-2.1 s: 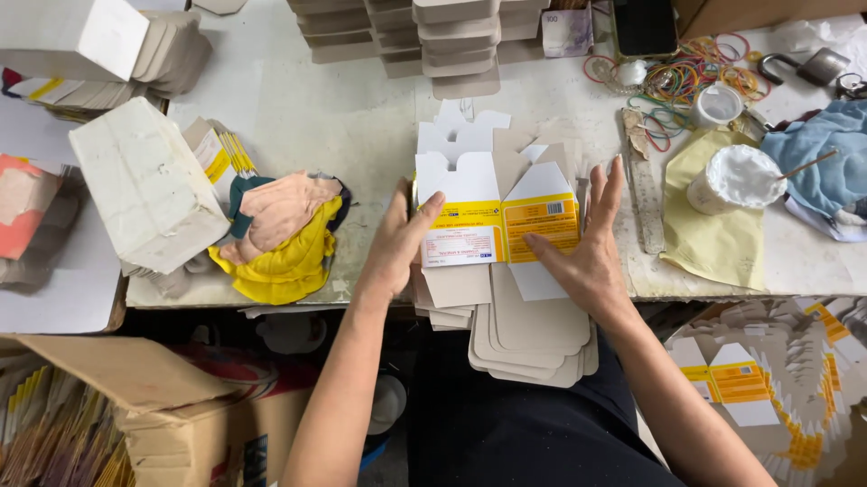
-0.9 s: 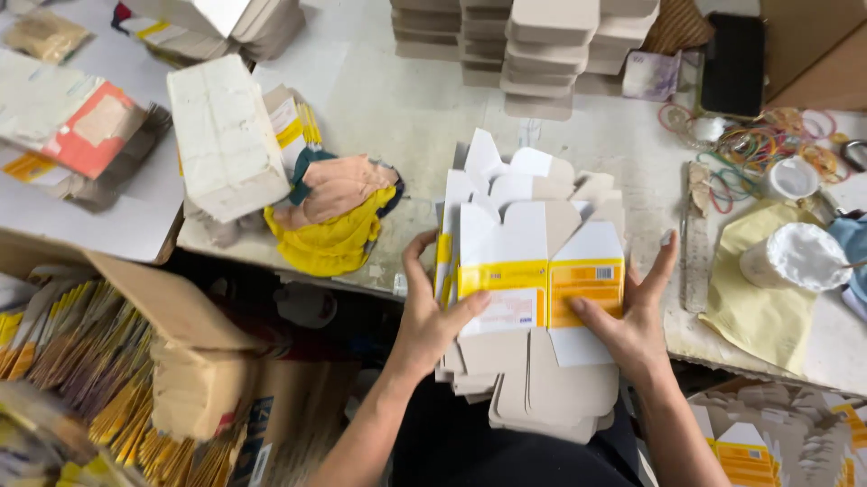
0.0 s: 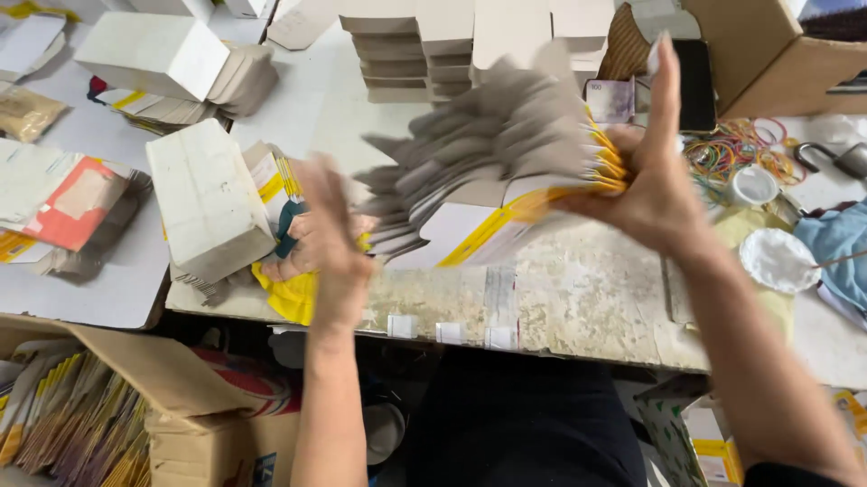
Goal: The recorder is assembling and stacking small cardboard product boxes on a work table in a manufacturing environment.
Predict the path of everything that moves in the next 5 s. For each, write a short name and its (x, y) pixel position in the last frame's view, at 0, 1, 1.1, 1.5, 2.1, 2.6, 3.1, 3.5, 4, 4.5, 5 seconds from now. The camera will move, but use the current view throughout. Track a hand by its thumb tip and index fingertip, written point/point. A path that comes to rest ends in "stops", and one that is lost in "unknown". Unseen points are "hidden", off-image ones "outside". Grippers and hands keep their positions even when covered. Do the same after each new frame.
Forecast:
stack of folded yellow-and-white cartons: (494, 176) (588, 147) (598, 129) (535, 196) (545, 243) (522, 248) (500, 257) (403, 289) (103, 395) outside (166, 344)
left hand: (421, 265)/(353, 181) (528, 194)/(494, 132) (526, 214)/(492, 141) (508, 244)/(475, 199) (492, 293)/(449, 229) (477, 271)/(452, 243) (460, 273)/(443, 258) (354, 328)/(363, 298) (56, 480)/(60, 449) outside outside
right hand: (551, 205)/(659, 64) (624, 236)/(699, 158) (620, 236)/(646, 172) (562, 250)/(664, 161) (578, 284)/(583, 269) (567, 261)/(613, 176) (546, 252)/(595, 186) (536, 243)/(563, 168) (349, 234)/(345, 156) (410, 227)/(416, 156) (306, 108)/(281, 22)

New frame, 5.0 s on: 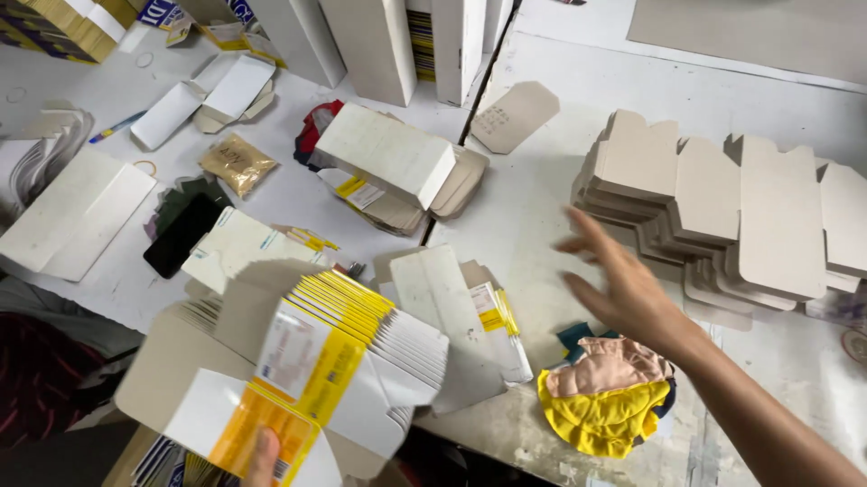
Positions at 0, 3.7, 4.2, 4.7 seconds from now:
stack of folded yellow-and-white cartons: (291, 379) hidden hidden (362, 254)
stack of folded yellow-and-white cartons: (396, 203) (454, 164) (820, 410) (773, 379)
right hand: (565, 280)/(572, 206) (468, 180)/(504, 83) (865, 454)/outside (788, 394)/outside

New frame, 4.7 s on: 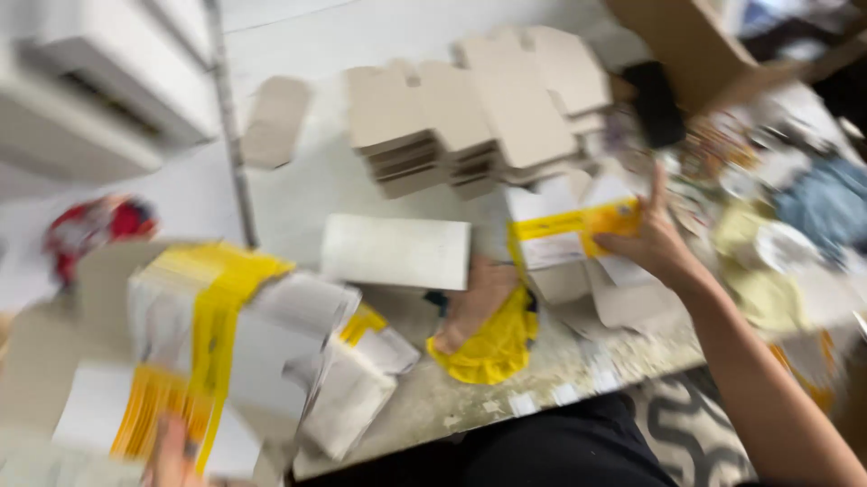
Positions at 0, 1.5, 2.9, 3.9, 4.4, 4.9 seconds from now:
stack of folded yellow-and-white cartons: (190, 358) (159, 302) (342, 403) stops
stack of folded yellow-and-white cartons: (583, 243) hidden (576, 193) (717, 353) stops
white rectangular block: (397, 252) (97, 252) (341, 350) stops
single folded yellow-and-white carton: hidden hidden (568, 204) (715, 286) (687, 314) (692, 374)
left hand: (166, 412)/(178, 382) (183, 285)/(180, 300) (544, 226)/(529, 179) (732, 336)/(731, 283) (720, 372)/(697, 328) (677, 398)/(706, 391)
right hand: (603, 241)/(669, 167) (169, 285)/(103, 199) (595, 246)/(642, 161) (760, 352)/(833, 272) (770, 395)/(807, 288) (787, 425)/(860, 297)

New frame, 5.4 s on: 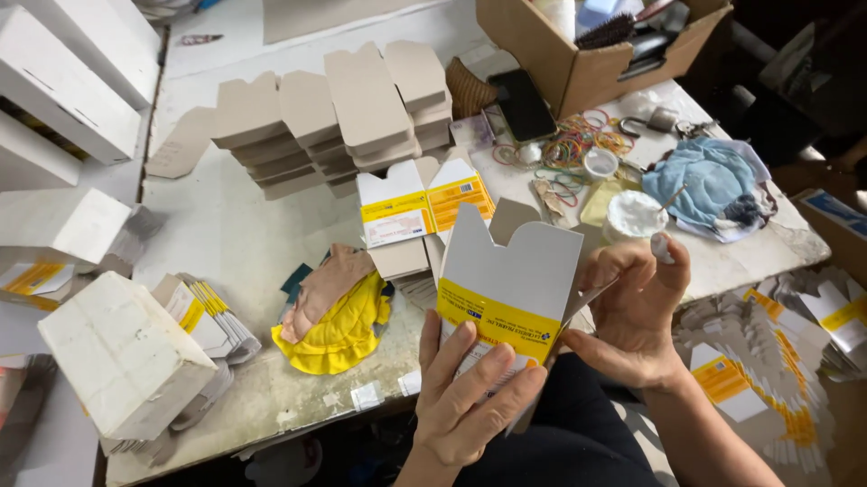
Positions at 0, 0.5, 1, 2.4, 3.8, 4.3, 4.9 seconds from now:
stack of folded yellow-and-white cartons: (423, 216) (423, 216) (423, 216) (420, 288) (803, 383) (857, 381) hidden
single folded yellow-and-white carton: (504, 308) (499, 317) (436, 210) hidden hidden hidden hidden
left hand: (538, 382)/(542, 378) (540, 378)/(548, 393) (392, 254)/(359, 227) (334, 342)/(318, 308) (486, 296)/(488, 279) (503, 293)/(504, 277) (146, 456)/(157, 414)
right hand: (565, 339)/(668, 240) (562, 327)/(671, 248) (473, 210)/(517, 135) (530, 337)/(614, 226) (833, 362)/outside (703, 426)/(757, 397) (595, 371)/(630, 328)

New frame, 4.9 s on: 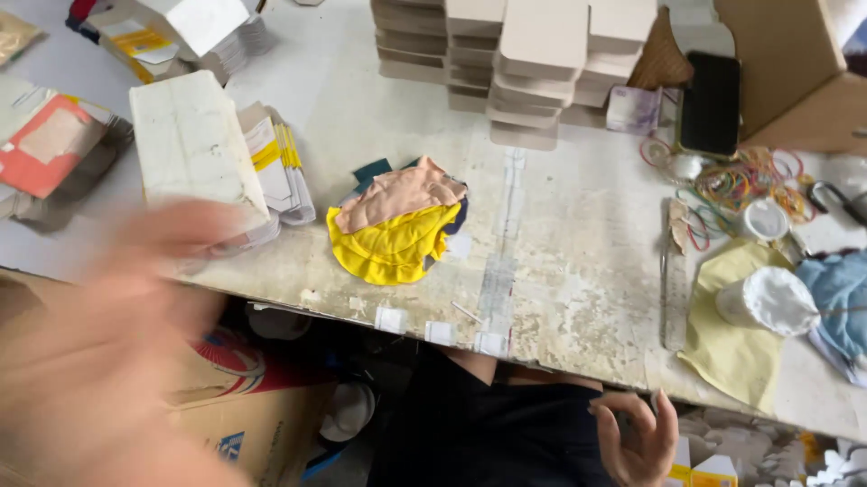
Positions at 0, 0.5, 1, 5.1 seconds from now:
left hand: (166, 253)/(191, 219) (88, 375)/(114, 365) (169, 321)/(177, 321) unknown
right hand: (603, 408)/(671, 391) (502, 93)/outside (484, 74)/outside (531, 325)/(558, 268)

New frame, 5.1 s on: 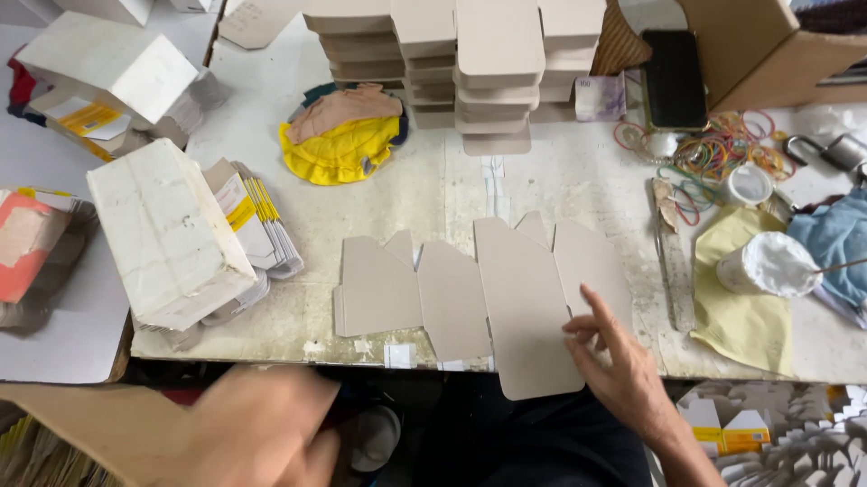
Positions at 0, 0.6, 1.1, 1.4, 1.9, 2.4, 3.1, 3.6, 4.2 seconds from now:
single die-cut carton blank: (485, 298) (499, 313) (541, 319) (541, 340) stops
right hand: (571, 346)/(588, 285) (554, 349)/(599, 270) (585, 353)/(626, 284) (807, 331)/(778, 288) (815, 326)/(783, 283) (561, 338)/(560, 295) (553, 355)/(527, 340) (559, 370)/(527, 348) (563, 355)/(524, 332)

